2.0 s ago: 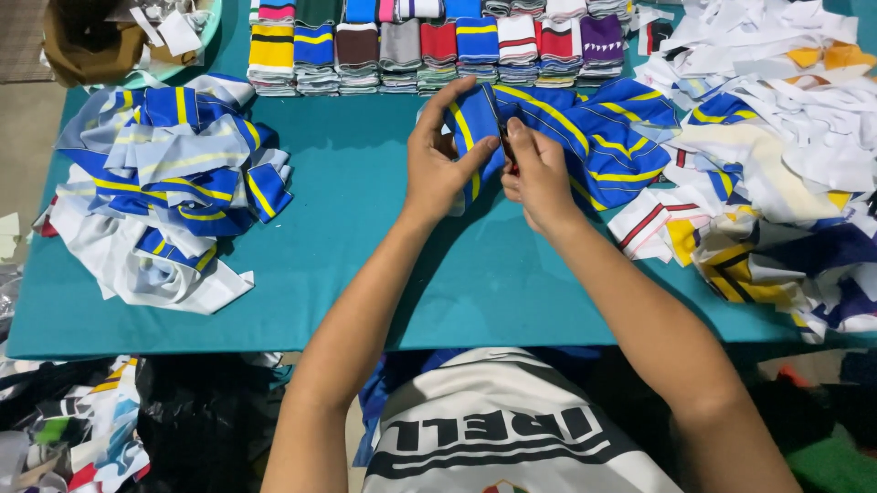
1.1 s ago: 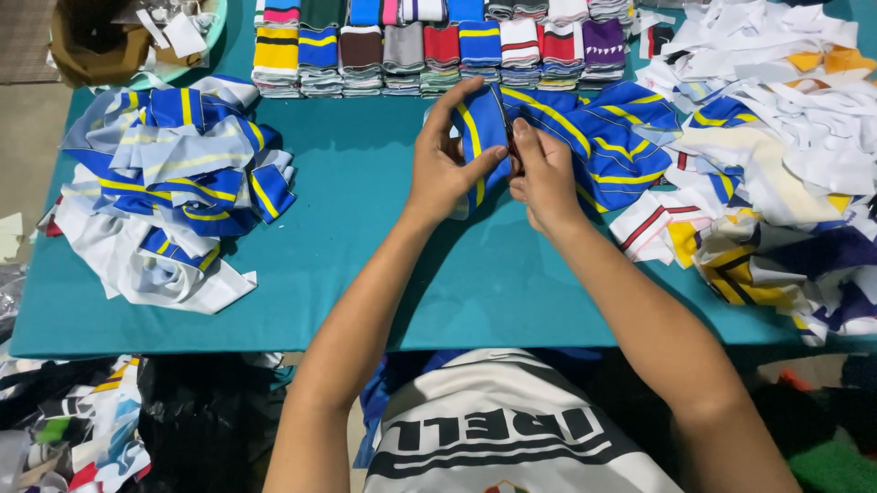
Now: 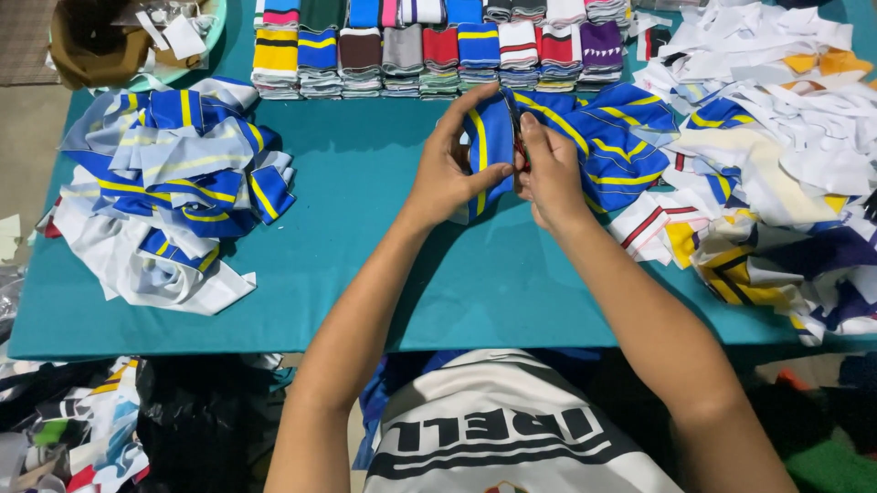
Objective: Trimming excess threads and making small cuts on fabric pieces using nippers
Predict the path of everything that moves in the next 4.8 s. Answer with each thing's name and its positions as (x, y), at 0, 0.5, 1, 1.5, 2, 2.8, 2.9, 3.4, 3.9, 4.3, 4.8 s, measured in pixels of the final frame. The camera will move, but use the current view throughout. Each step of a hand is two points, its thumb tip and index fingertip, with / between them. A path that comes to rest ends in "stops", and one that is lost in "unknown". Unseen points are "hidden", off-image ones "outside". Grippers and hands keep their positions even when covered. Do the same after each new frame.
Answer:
thread nippers with red and green handles: (518, 140) (542, 125) (619, 92) (607, 120) (612, 109) (521, 134) (515, 153) (500, 160) (495, 148) stops
large blue fabric piece with yellow stripes: (585, 141) (582, 132) (539, 110) (544, 131) (545, 141) (578, 130) stops
left hand: (512, 163)/(494, 90) (443, 106)/(439, 87) (417, 95)/(408, 53) (436, 127)/(449, 89) (468, 155)/(471, 126) (469, 142)/(454, 84) (463, 129)/(444, 80) (464, 128)/(446, 77) (480, 146)/(466, 78) (487, 144)/(470, 78) (491, 149)/(475, 79)
right hand: (525, 116)/(520, 153) (508, 126)/(530, 123) (603, 102)/(599, 95) (589, 126)/(583, 109) (571, 117)/(600, 95) (511, 134)/(510, 167) (519, 131)/(502, 152) (508, 143)/(489, 173) (503, 141)/(490, 172) (506, 138)/(496, 167) (505, 136)/(507, 167)

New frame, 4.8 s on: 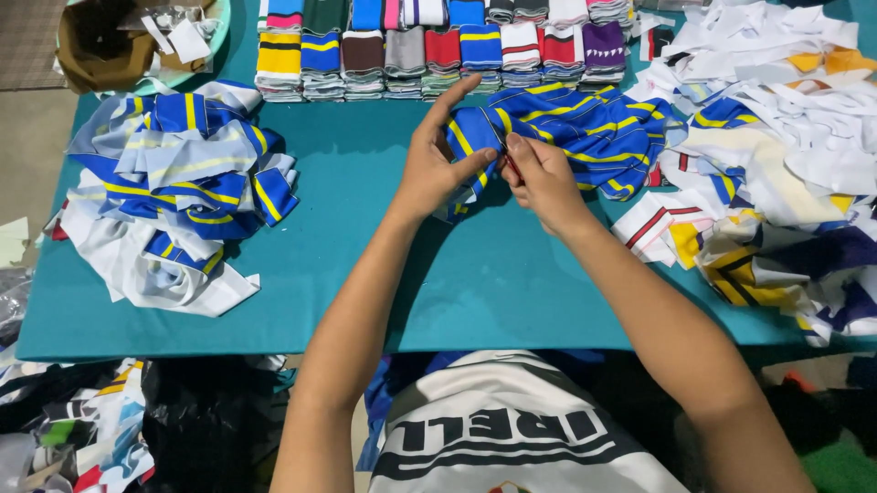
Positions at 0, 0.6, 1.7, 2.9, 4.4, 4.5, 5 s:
thread nippers with red and green handles: (504, 148) (507, 152) (512, 153) (591, 106) (505, 165) (502, 162) (500, 157)
large blue fabric piece with yellow stripes: (578, 131) (580, 133) (579, 132) (552, 131) (576, 132) stops
left hand: (494, 150)/(477, 80) (497, 158)/(481, 83) (509, 175)/(498, 88) (443, 135)/(448, 95) (466, 128)/(452, 80) (470, 130)/(457, 84) (456, 131)/(461, 108)
right hand: (508, 137)/(510, 168) (509, 137)/(507, 166) (513, 134)/(517, 165) (582, 110)/(578, 106) (499, 151)/(503, 179) (499, 152)/(507, 181) (500, 146)/(483, 154)

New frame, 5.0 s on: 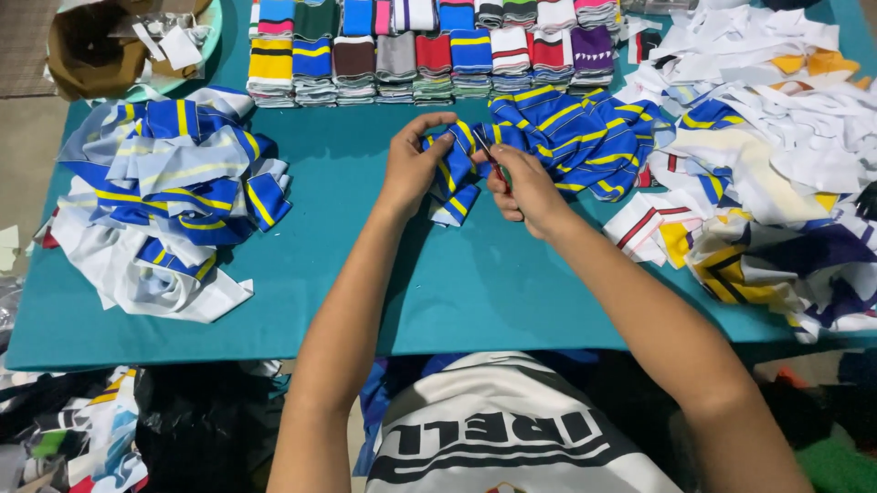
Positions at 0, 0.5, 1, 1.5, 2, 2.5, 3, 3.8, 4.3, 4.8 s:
thread nippers with red and green handles: (493, 160) (494, 161) (521, 145) (520, 147) (542, 136) (538, 136) (550, 129) (548, 146) (618, 98) (499, 152)
large blue fabric piece with yellow stripes: (573, 137) (568, 134) (571, 138) (569, 136) (573, 134) (568, 133) (572, 132) (541, 119) (548, 122) (560, 135)
left hand: (449, 135)/(453, 112) (460, 137)/(446, 100) (474, 149)/(465, 108) (440, 116)/(447, 95) (433, 114)/(452, 93) (427, 123)/(443, 100) (458, 128)/(453, 97) (397, 102)/(385, 77) (436, 127)/(437, 106) (454, 129)/(440, 90)
right hand: (493, 149)/(476, 157) (494, 143)/(474, 155) (490, 153)/(484, 153) (488, 170)/(496, 150) (522, 130)/(518, 114) (517, 167)/(536, 117) (524, 137)/(532, 110) (553, 161)/(559, 127) (620, 100)/(621, 77) (501, 144)/(483, 155)

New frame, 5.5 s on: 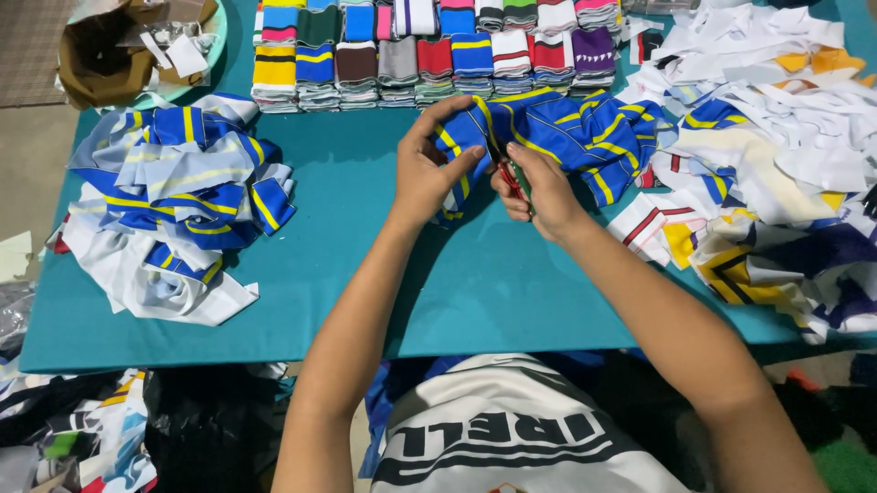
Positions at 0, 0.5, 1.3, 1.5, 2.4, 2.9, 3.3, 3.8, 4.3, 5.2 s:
left hand: (484, 148)/(464, 94) (496, 157)/(479, 98) (508, 169)/(489, 100) (506, 168)/(485, 98) (510, 177)/(493, 96) (496, 156)/(484, 103) (496, 158)/(484, 102) (500, 172)/(493, 113) (504, 184)/(500, 119) (499, 185)/(501, 116)

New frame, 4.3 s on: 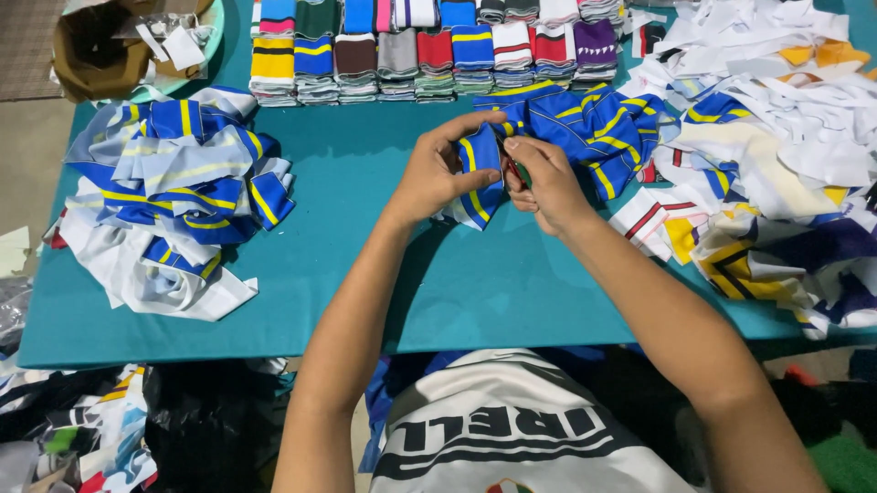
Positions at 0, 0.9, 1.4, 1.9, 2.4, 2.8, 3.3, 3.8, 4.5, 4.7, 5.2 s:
thread nippers with red and green handles: (511, 164) (513, 166) (518, 165) (517, 165) (541, 137) (527, 146) (543, 129) (537, 133) (532, 133) (533, 136) (526, 140)
large blue fabric piece with yellow stripes: (577, 129) (578, 128) (578, 128) (577, 128) (585, 128) (563, 127) (548, 130) (538, 133) (535, 137) (541, 137) (527, 135)
narrow blue fabric strip with yellow stripe: hidden hidden hidden hidden (464, 196) (466, 199) (442, 186) (307, 139) (218, 178) stops
left hand: (504, 180)/(501, 113) (499, 180)/(501, 110) (493, 181)/(499, 124) (489, 180)/(501, 131) (472, 176)/(495, 130) (480, 154)/(469, 120) (451, 139)/(448, 158) (251, 99)/(273, 105) (281, 94)/(261, 76) (489, 177)/(476, 145) (410, 112)/(430, 110)
right hand: (505, 141)/(499, 168) (505, 142)/(505, 180) (512, 138)/(497, 167) (508, 143)/(495, 168) (545, 116)/(521, 141) (512, 167)/(524, 140) (536, 136)/(539, 132) (509, 153)/(532, 133) (521, 139)/(528, 131) (516, 134)/(527, 134) (496, 187)/(507, 130)

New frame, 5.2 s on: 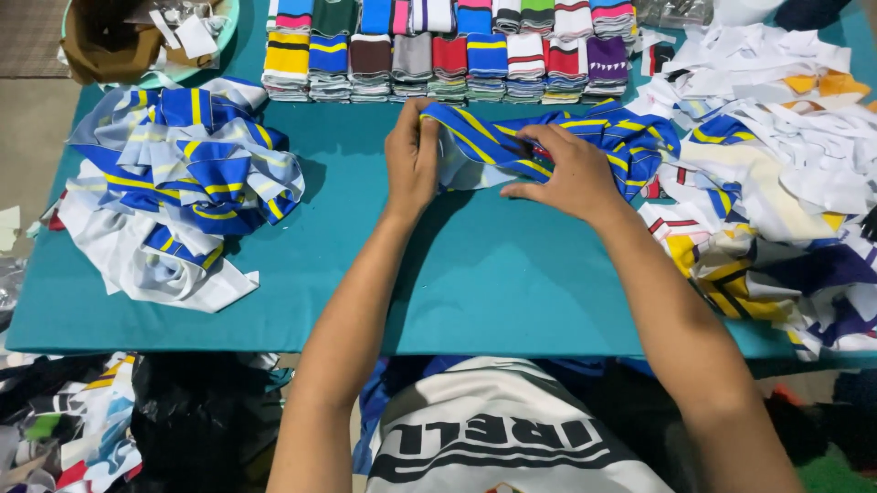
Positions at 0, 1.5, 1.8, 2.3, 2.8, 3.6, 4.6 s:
thread nippers with red and green handles: (539, 148) (540, 165) (510, 191) (549, 151) (586, 121) (580, 128) (521, 220)
large blue fabric piece with yellow stripes: (541, 142) (518, 146) (506, 145) (470, 141) (473, 135) (487, 139) (486, 140)
left hand: (427, 113)/(446, 113) (513, 156)/(509, 207) (445, 118)/(455, 126) (397, 105)/(393, 113) (400, 118)/(400, 95) (474, 141)/(482, 121) (512, 228)/(559, 172)
right hand: (506, 192)/(520, 137) (520, 151)/(516, 151) (489, 184)/(491, 158) (546, 160)/(545, 143) (573, 117)/(581, 112) (561, 121)/(559, 125) (488, 217)/(513, 242)

